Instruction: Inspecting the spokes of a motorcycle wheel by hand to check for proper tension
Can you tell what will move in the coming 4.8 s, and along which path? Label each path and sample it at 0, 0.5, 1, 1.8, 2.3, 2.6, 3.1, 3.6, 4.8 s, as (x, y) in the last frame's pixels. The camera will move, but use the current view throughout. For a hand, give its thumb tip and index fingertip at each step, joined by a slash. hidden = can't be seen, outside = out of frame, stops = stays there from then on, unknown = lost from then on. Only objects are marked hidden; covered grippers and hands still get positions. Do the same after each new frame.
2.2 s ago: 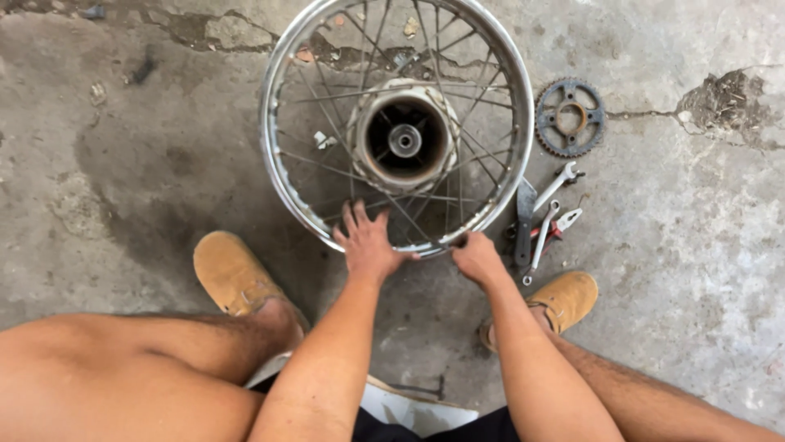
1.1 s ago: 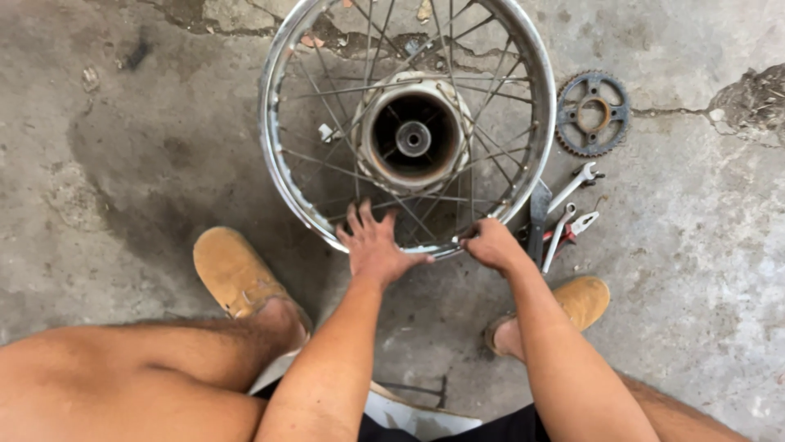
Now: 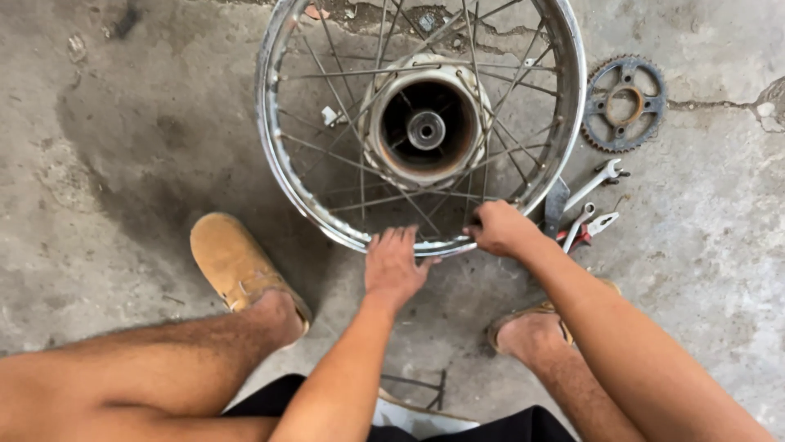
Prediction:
spoked chrome motorcycle wheel: (423, 124) (427, 130) (438, 132) (448, 129) (454, 129) (449, 126) (440, 117) (449, 112) (415, 122)
small metal spoke wrench: (472, 226) (472, 236) (472, 246) (467, 252) (466, 254) (464, 251) (465, 243) (460, 240) (474, 238)
left hand: (437, 262)/(416, 229) (441, 268)/(421, 230) (437, 272)/(423, 231) (449, 271)/(430, 233) (442, 274)/(431, 234) (442, 270)/(426, 232) (447, 263)/(425, 224) (418, 214)/(394, 171) (427, 266)/(454, 230)
right hand: (471, 232)/(477, 230) (468, 239)/(480, 250) (469, 247)/(482, 256) (484, 254)/(492, 265) (483, 262)/(494, 265) (473, 258)/(488, 259) (474, 248)/(488, 250) (467, 245)/(484, 246) (488, 241)/(498, 239)

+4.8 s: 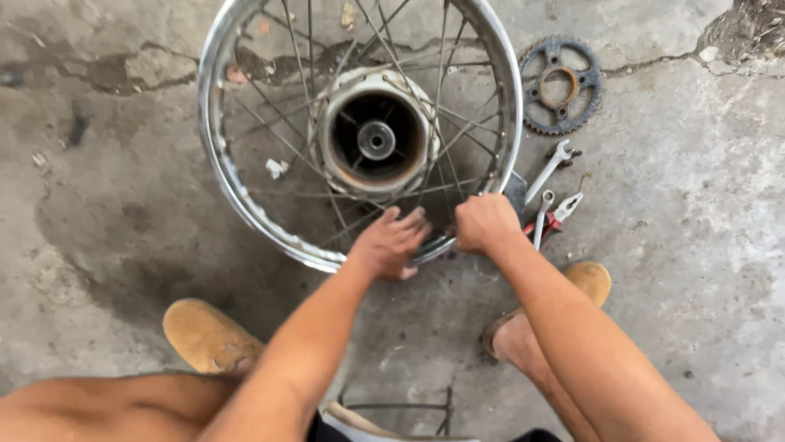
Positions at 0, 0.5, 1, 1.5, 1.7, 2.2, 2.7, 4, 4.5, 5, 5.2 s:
small metal spoke wrench: (449, 230) (456, 231) (450, 236) (463, 229) (456, 235) (448, 238) (471, 228) (458, 215) (455, 236) (447, 249) (475, 224)
left hand: (413, 266)/(430, 227) (433, 258)/(437, 217) (431, 246)/(439, 213) (435, 256)/(440, 220) (437, 251)/(441, 214) (444, 243)/(441, 214) (439, 250)/(443, 214) (439, 252)/(441, 212) (437, 245)/(443, 210) (443, 251)/(445, 209) (447, 244)/(445, 210)
right hand: (462, 230)/(473, 226) (475, 223)/(478, 225) (468, 227)/(471, 237) (465, 231)/(473, 246) (456, 240)/(461, 260) (448, 243)/(441, 263) (474, 233)/(485, 230) (466, 219)/(479, 206) (458, 237)/(466, 245) (444, 253)/(449, 254) (474, 233)/(478, 232)

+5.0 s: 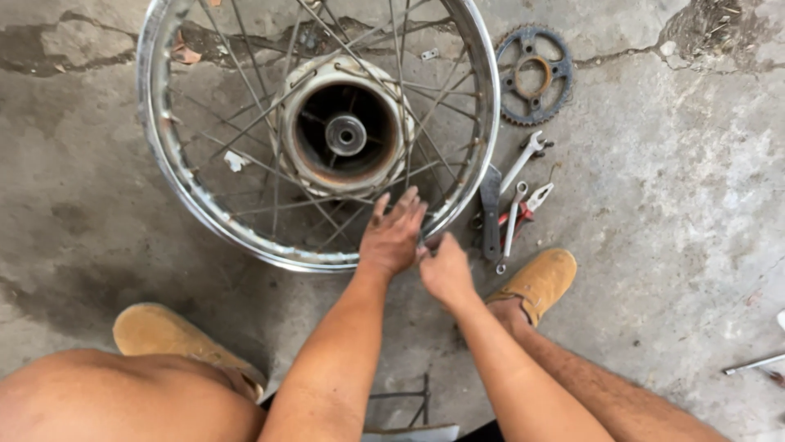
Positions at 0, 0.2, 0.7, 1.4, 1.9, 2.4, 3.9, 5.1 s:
small metal spoke wrench: (427, 244) (455, 218) (436, 196) (438, 215) (430, 232) (446, 202) (440, 194) (436, 209)
right hand: (424, 250)/(429, 249) (454, 227)/(458, 226) (450, 206)/(451, 193) (449, 224)/(455, 221) (437, 240)/(440, 234) (449, 208)/(452, 205) (455, 202)/(450, 200) (448, 208)/(457, 201)

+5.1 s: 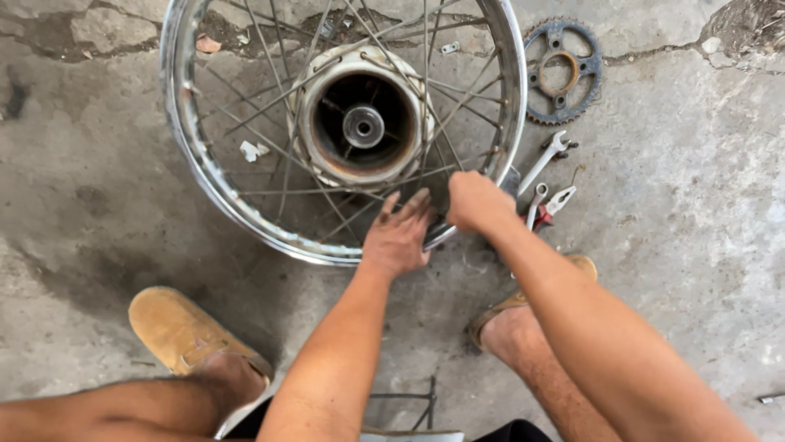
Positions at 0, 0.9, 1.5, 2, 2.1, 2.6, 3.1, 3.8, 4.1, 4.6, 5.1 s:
spoked chrome motorcycle wheel: (358, 120) (372, 93) (420, 84) (411, 87) (411, 82) (392, 74) (394, 77) (395, 79) (390, 85) (388, 109) (390, 114)
small metal spoke wrench: (445, 217) (407, 244) (410, 240) (412, 235) (411, 235) (405, 235) (404, 232) (461, 217) (459, 221) (454, 237) (447, 243)
left hand: (429, 244)/(432, 206) (379, 254)/(397, 215) (378, 239)/(392, 199) (397, 226)/(386, 206) (396, 232)/(386, 199) (395, 232)/(376, 190) (395, 234)/(377, 199) (396, 236)/(375, 204) (405, 251)/(372, 209) (405, 268)/(380, 222) (403, 266)/(383, 225)
right hand: (457, 216)/(467, 210) (403, 255)/(409, 248) (409, 251)/(408, 242) (412, 250)/(420, 239) (410, 250)/(418, 239) (398, 253)/(404, 235) (401, 249)/(405, 236) (471, 228)/(465, 216) (463, 231)/(457, 231) (444, 240)/(449, 239) (438, 243)/(444, 238)

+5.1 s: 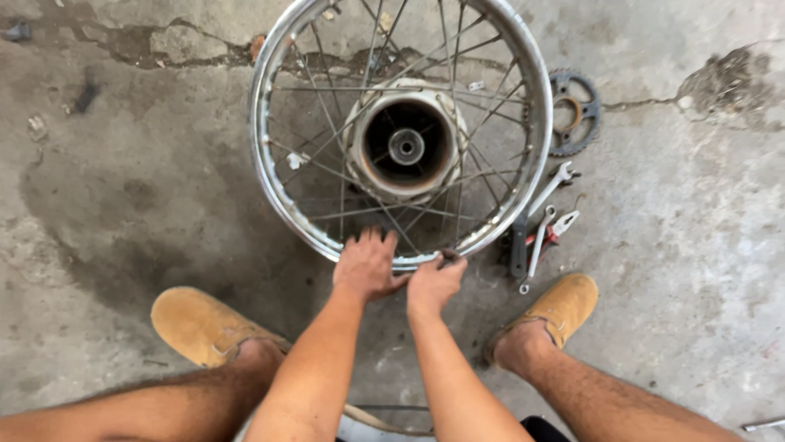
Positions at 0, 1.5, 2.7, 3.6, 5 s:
small metal spoke wrench: (448, 257) (487, 226) (487, 230) (473, 255) (490, 243)
left hand: (407, 276)/(390, 238) (425, 255)/(399, 243) (422, 239)/(396, 248) (422, 240)/(400, 245) (427, 243)/(402, 249)
right hand: (439, 257)/(445, 252) (487, 236)/(494, 234) (490, 237)/(499, 233) (473, 266)/(468, 291) (492, 248)/(510, 256)

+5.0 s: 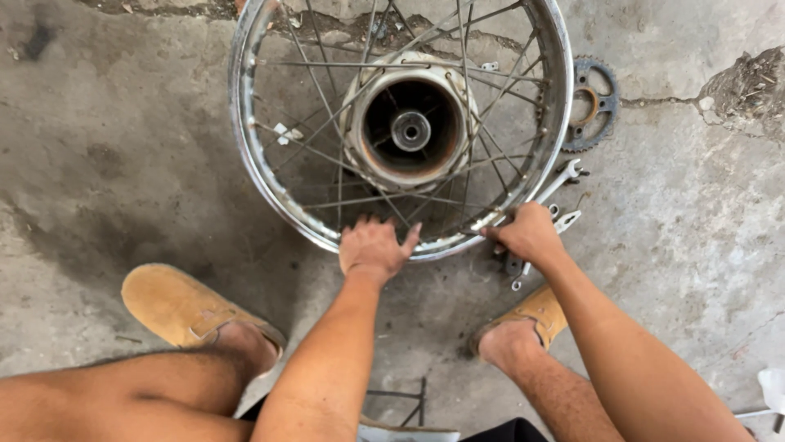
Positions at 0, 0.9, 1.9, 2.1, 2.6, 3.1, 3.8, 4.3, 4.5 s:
small metal spoke wrench: (482, 231) (471, 219) (468, 236) (428, 250) (456, 257) (477, 243) (485, 224) (478, 218) (478, 224)
right hand: (485, 237)/(501, 245) (474, 219)/(489, 207) (472, 239)/(472, 243) (460, 241)/(466, 241) (453, 267)/(453, 268) (483, 250)/(486, 254) (487, 232)/(502, 233) (483, 225)/(492, 209) (478, 235)/(496, 228)

